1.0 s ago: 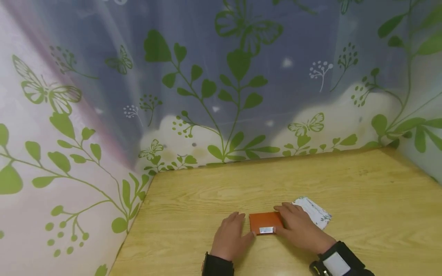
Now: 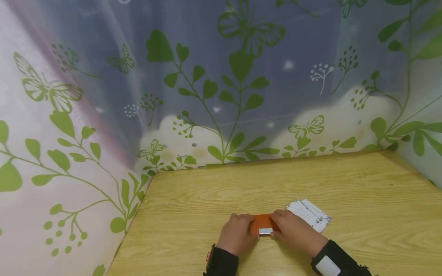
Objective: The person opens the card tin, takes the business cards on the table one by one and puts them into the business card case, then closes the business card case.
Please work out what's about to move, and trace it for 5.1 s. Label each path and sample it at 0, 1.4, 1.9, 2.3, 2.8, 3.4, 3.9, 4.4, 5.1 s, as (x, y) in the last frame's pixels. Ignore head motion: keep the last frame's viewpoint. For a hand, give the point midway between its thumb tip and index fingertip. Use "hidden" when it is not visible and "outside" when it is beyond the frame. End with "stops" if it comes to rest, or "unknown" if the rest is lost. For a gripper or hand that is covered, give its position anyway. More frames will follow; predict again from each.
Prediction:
white patterned business card: (309, 215) (309, 215) (309, 215) (309, 215) (309, 215) (301, 213) (308, 217) (307, 215) (272, 207)
left hand: (255, 223) (255, 215) (256, 215) (257, 215) (256, 213) stops
right hand: (268, 223) (266, 207) (266, 205) (265, 205) (269, 201) (289, 197) (302, 203) (302, 196) (278, 203)

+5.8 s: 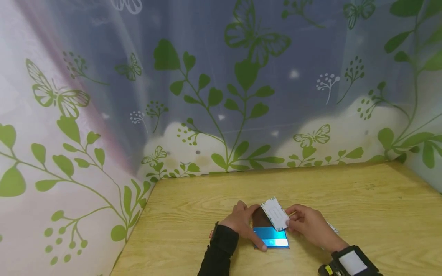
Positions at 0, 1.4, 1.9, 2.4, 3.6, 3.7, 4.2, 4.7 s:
white patterned business card: (275, 214) (272, 218) (271, 227) (271, 226) (271, 232) stops
right hand: (282, 216) (280, 215) (276, 219) (277, 218) (276, 222) stops

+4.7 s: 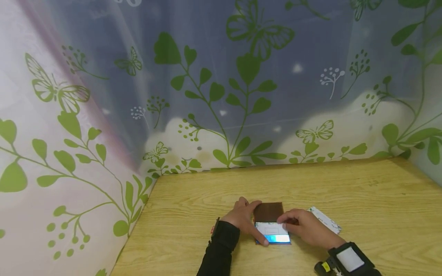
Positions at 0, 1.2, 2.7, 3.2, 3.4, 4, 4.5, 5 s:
white patterned business card: (325, 219) hidden (312, 203) (308, 202) (308, 203) (292, 198) (284, 199) (278, 208)
right hand: (277, 219) (288, 204) (303, 196) (304, 189) (302, 189) (292, 197) (286, 198) (281, 204)

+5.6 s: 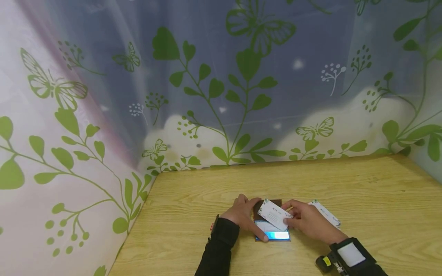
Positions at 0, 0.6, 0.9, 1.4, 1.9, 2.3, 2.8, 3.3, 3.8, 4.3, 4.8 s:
white patterned business card: (275, 215) (273, 220) (273, 222) (273, 222) (273, 221) (272, 222) (272, 224) stops

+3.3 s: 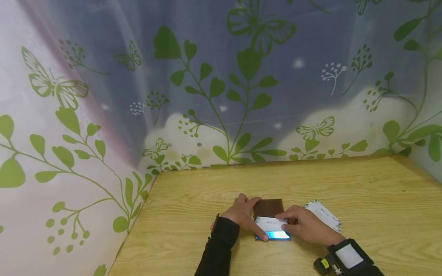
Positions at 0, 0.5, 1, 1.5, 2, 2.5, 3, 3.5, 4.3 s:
white patterned business card: (323, 214) (323, 214) (323, 214) (323, 214) (323, 214) (308, 208) (307, 207) (302, 196) (288, 201)
right hand: (275, 217) (277, 219) (276, 218) (276, 219) (278, 213) (300, 202) (303, 203) (298, 189) (287, 197)

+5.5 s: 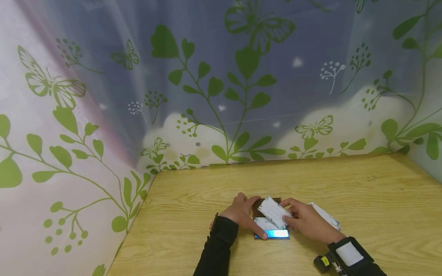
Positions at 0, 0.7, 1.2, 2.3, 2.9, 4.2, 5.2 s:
white patterned business card: (275, 212) (274, 217) (273, 218) (273, 218) (273, 220) (271, 223) (270, 224)
right hand: (278, 207) (276, 212) (276, 214) (277, 215) (276, 215) stops

